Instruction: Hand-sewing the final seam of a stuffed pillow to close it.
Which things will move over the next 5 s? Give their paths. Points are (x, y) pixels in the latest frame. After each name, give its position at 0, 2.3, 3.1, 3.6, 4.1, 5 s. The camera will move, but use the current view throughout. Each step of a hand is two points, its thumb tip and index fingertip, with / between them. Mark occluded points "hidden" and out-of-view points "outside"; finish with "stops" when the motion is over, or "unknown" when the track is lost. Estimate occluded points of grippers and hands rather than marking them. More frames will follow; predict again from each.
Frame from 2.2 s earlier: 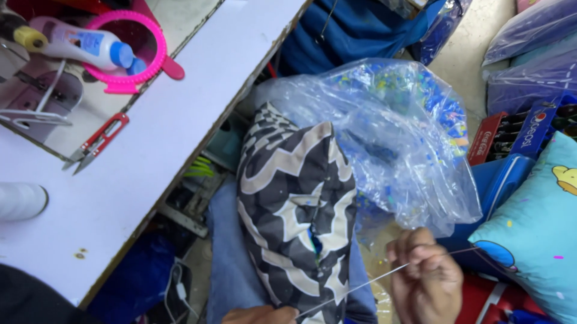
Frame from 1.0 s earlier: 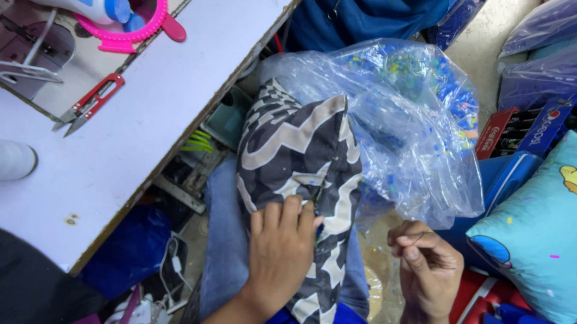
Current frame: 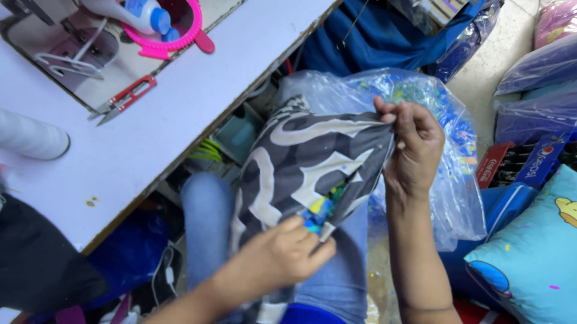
gray and beige patterned pillow: (307, 176) (245, 205) (239, 193) stops
sewing needle with white thread: hidden hidden (337, 259) (331, 258) (324, 256) (325, 261)
left hand: (319, 237)/(329, 240) (266, 259)/(259, 235) (318, 247)/(318, 224) (316, 247)/(316, 220) (312, 246)/(312, 219) (310, 249)/(307, 218)
right hand: (405, 108)/(401, 107) outside/(373, 315) (340, 270)/(343, 268) (337, 268)/(337, 263) (338, 261)/(332, 254) (333, 261)/(330, 260)

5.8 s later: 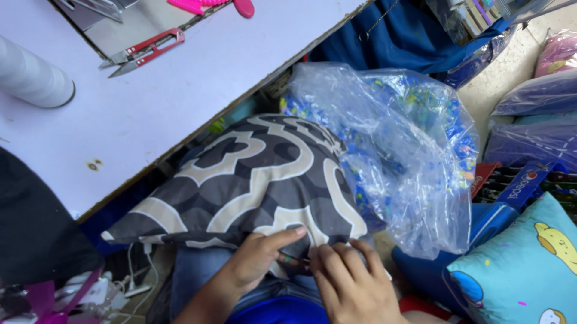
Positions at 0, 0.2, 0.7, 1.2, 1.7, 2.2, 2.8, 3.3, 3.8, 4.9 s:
left hand: (306, 231)/(314, 238) (308, 231)/(315, 238) (309, 226)/(319, 229) (317, 279)/(297, 252) (318, 265)/(290, 264) (314, 258)/(313, 230) (312, 261)/(314, 242) (310, 261)/(309, 234) (312, 262)/(305, 236) (313, 265)/(315, 234)

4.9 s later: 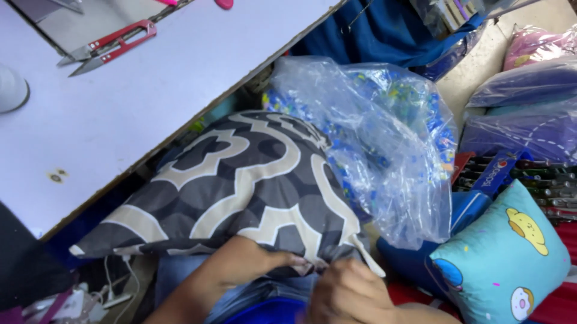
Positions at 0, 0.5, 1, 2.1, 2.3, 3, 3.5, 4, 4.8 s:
sewing needle with white thread: hidden hidden hidden (320, 320) hidden hidden hidden (308, 269) (496, 304)
left hand: (306, 266)/(306, 234) (307, 249)/(309, 221) (305, 254)/(305, 219) (301, 244)/(306, 215) (302, 232)/(298, 245) (309, 245)/(305, 210) (306, 246)/(305, 217) (307, 245)/(300, 236) (306, 241)/(301, 234)

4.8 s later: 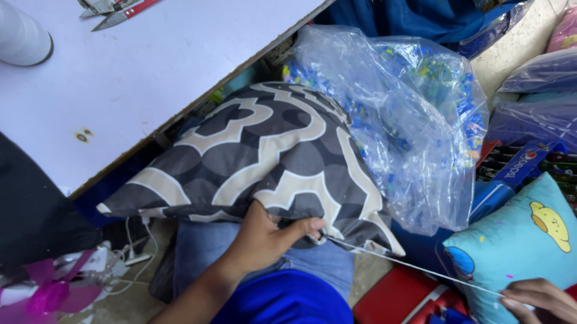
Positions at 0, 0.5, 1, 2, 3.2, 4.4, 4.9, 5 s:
sewing needle with white thread: (509, 298) (438, 275) (339, 242) (347, 241) (335, 241) (316, 238) hidden hidden
left hand: (321, 221)/(316, 214) (319, 216)/(319, 199) (313, 221)/(316, 201) (315, 224)/(320, 199) (315, 228)/(315, 192) (318, 224)/(325, 203) (313, 214)/(314, 218) (318, 217)/(321, 202)
right hand: (504, 301)/(499, 290) (311, 278)/(308, 283) (354, 248)/(349, 249) (355, 248)/(355, 251) (354, 252)/(346, 241) (321, 242)/(326, 236) unknown

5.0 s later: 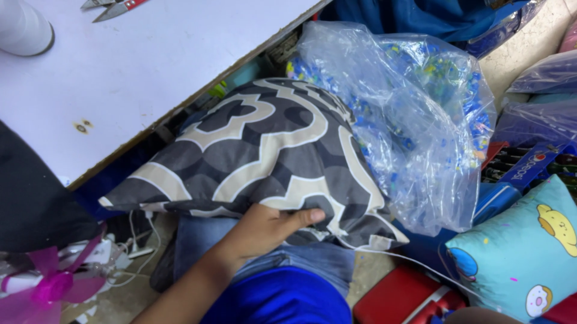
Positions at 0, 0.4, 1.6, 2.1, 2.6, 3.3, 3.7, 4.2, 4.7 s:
sewing needle with white thread: hidden hidden (337, 245) (339, 249) (342, 255) (339, 236) (339, 236) (334, 232) (328, 224)
left hand: (320, 217)/(324, 202) (311, 242)/(321, 218) (318, 228)/(320, 200) (313, 235)/(315, 210) (320, 230)/(324, 210) (324, 223)/(328, 199) (324, 224)/(330, 197) (325, 230)/(322, 207) (319, 227)/(316, 202)

